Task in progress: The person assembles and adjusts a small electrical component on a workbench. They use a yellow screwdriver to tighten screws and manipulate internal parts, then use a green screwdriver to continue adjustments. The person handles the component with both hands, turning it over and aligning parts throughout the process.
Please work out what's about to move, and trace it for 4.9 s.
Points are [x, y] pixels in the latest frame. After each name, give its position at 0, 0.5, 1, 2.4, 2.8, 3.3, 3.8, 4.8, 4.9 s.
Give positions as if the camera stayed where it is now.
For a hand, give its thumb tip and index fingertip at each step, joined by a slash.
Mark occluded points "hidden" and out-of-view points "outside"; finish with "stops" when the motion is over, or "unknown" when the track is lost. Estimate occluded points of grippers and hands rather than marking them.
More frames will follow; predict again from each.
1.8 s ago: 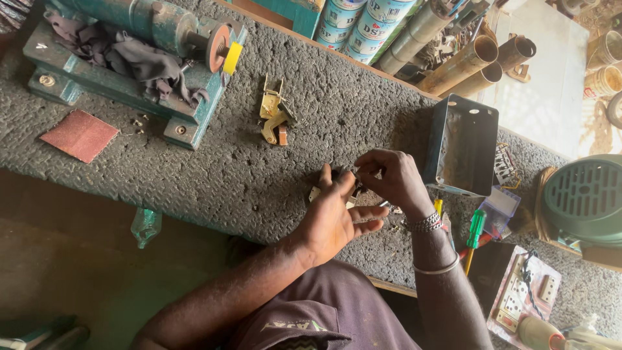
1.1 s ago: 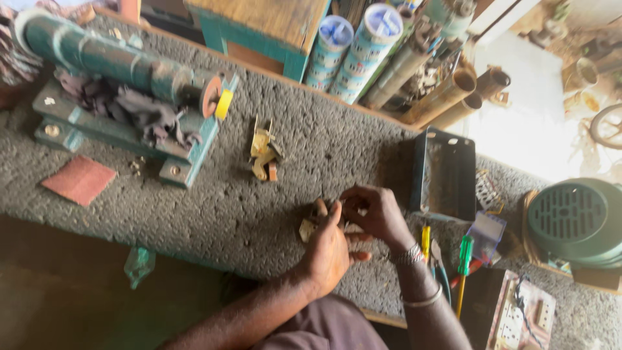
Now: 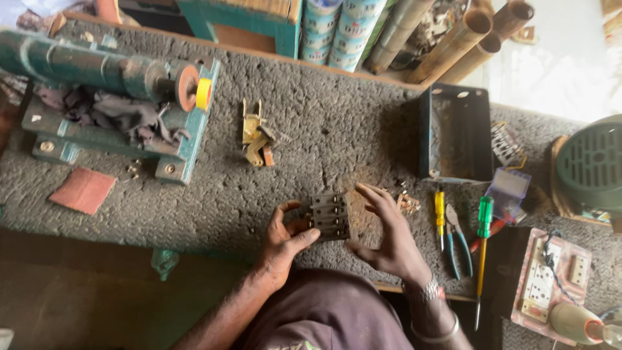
small yellow screwdriver: [440, 212] [440, 212] [440, 212] [440, 212] [440, 212] [440, 212] [440, 212] [365, 219] [359, 220]
left hand: [315, 232]/[301, 206] [318, 236]/[305, 206] [324, 227]/[312, 202] [332, 233]/[319, 202] [331, 231]/[322, 203] [327, 228]/[317, 202] [319, 230]/[312, 201] [327, 228]/[317, 200] [326, 229]/[317, 200]
right hand: [350, 240]/[359, 185] [331, 243]/[341, 188] [374, 223]/[383, 196] [339, 229]/[339, 218] [332, 232]/[330, 219] [333, 227]/[331, 215] [459, 223]/[463, 216] [357, 224]/[384, 206] [353, 225]/[377, 205]

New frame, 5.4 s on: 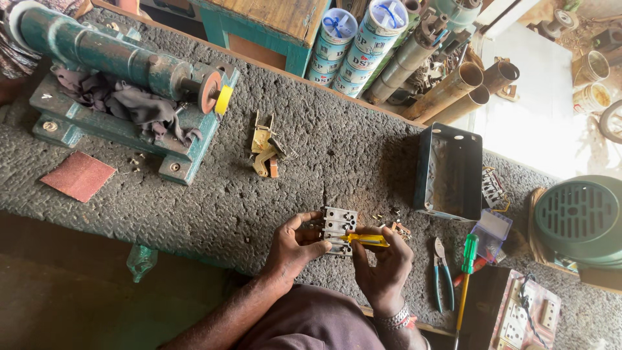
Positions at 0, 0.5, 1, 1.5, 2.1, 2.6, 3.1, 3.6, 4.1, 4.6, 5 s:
grey electrical contactor block with brass plate: [339, 231] [337, 230] [338, 231] [340, 232] [339, 230] [338, 230] [339, 229] [337, 224] [340, 226] [344, 216] [328, 215]
small yellow screwdriver: [364, 239] [357, 241] [355, 242] [353, 241] [356, 244] [357, 238] [359, 237] [355, 239] [444, 232] [378, 243] [374, 225]
left hand: [331, 244]/[320, 217] [325, 245]/[316, 217] [327, 246]/[317, 217] [328, 248]/[318, 219] [327, 247]/[317, 218] [327, 245]/[317, 217] [327, 245]/[317, 218] [327, 241]/[317, 215] [330, 240]/[317, 213] [357, 230]/[332, 193] [340, 215]/[315, 186]
right hand: [355, 242]/[385, 230] [341, 242]/[378, 236] [346, 247]/[380, 238] [345, 248]/[370, 238] [345, 249]/[375, 244] [350, 245]/[380, 237] [347, 240]/[375, 231] [355, 239]/[353, 229] [430, 234]/[435, 215] [355, 241]/[367, 219] [360, 219]/[362, 208]

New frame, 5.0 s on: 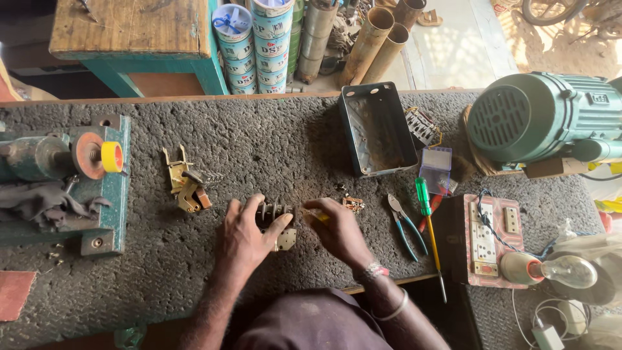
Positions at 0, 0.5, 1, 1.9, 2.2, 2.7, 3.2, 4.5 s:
grey electrical contactor block with brass plate: [278, 224] [284, 227] [285, 228] [273, 236] [273, 236] [277, 230] [273, 246] [280, 243]
small yellow screwdriver: [321, 217] [360, 223] [376, 217] [298, 259] [326, 220] [314, 250] [289, 293] [304, 229]
left hand: [286, 220]/[255, 200] [278, 217]/[268, 211] [280, 216]/[274, 189] [289, 255]/[283, 243] [271, 242]/[270, 239] [264, 245]/[256, 240] [260, 256]/[245, 248] [273, 248]/[261, 236]
right hand: [305, 217]/[304, 205] [352, 222]/[352, 210] [362, 215]/[363, 211] [285, 261]/[282, 230] [298, 234]/[300, 209] [297, 249]/[296, 227] [278, 276]/[272, 266] [293, 262]/[279, 208]

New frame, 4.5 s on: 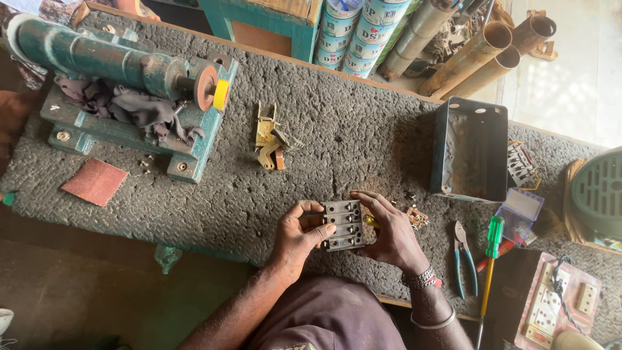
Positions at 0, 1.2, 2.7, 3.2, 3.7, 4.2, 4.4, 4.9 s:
grey electrical contactor block with brass plate: [343, 225] [345, 211] [349, 214] stops
small yellow screwdriver: [369, 220] [436, 238] [431, 237] [374, 220] [357, 221] [398, 194] [391, 206] [366, 211]
left hand: [332, 227]/[323, 212] [330, 214]/[322, 201] [340, 216]/[332, 202] [345, 223]/[336, 206] [342, 220]/[335, 204] stops
right hand: [347, 247]/[353, 191] [424, 233]/[425, 227] [405, 235]/[408, 229] [358, 220]/[357, 209] [355, 219]/[343, 207] [386, 206]/[382, 182] [386, 213]/[391, 190] [359, 214]/[374, 196]

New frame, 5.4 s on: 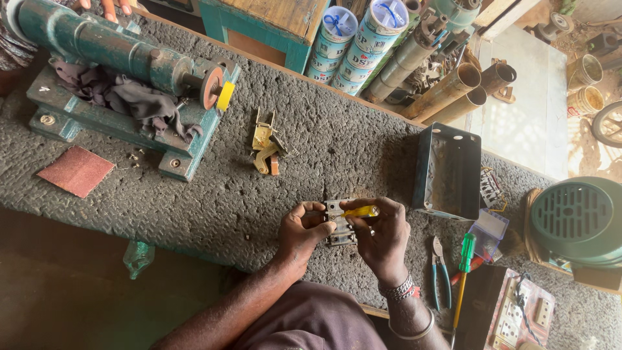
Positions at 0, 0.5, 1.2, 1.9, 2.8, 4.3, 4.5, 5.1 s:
grey electrical contactor block with brass plate: [339, 223] [339, 223] [337, 223] [337, 219] [332, 211] [353, 210] [351, 216] [346, 217]
small yellow screwdriver: [360, 212] [358, 211] [356, 216] [354, 222] [354, 214] [412, 235] [425, 239] [376, 216]
left hand: [332, 226]/[324, 210] [332, 226]/[324, 210] [330, 226]/[317, 209] [329, 226]/[315, 212] [324, 219]/[311, 207] [366, 228]/[345, 198] [366, 227]/[356, 172] [361, 211]/[361, 196]
right hand: [355, 214]/[371, 200] [349, 214]/[372, 197] [349, 225]/[370, 213] [344, 226]/[367, 217] [345, 221]/[362, 206] [404, 234]/[413, 238] [413, 238]/[419, 236] [361, 214]/[373, 205]

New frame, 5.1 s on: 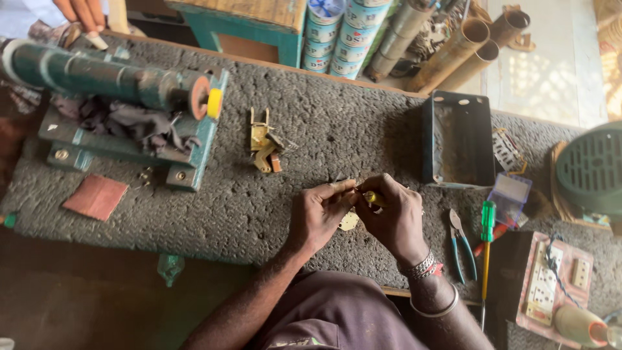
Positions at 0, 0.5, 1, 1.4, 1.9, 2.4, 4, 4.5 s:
grey electrical contactor block with brass plate: [349, 211] [349, 211] [349, 211] [349, 211] [349, 211] [349, 211] [326, 211] [347, 222]
small yellow screwdriver: [370, 198] [389, 199] [369, 285] [329, 287] [242, 165] [330, 149] [332, 224] [363, 227]
black smartphone: hidden hidden hidden [257, 332] [214, 193] [212, 186] stops
left hand: [355, 195]/[354, 180] [318, 194]/[321, 187] [320, 194]/[319, 190] [321, 201]/[320, 195] [324, 204]/[316, 203] [322, 204]/[322, 203] [318, 196]/[303, 177] [334, 221]/[315, 187]
right hand: [356, 198]/[366, 187] [364, 208]/[370, 186] [345, 299]/[347, 274] [291, 308]/[306, 274] [228, 175]/[237, 188] [318, 167]/[305, 152] [343, 234]/[338, 208] [347, 249]/[352, 187]

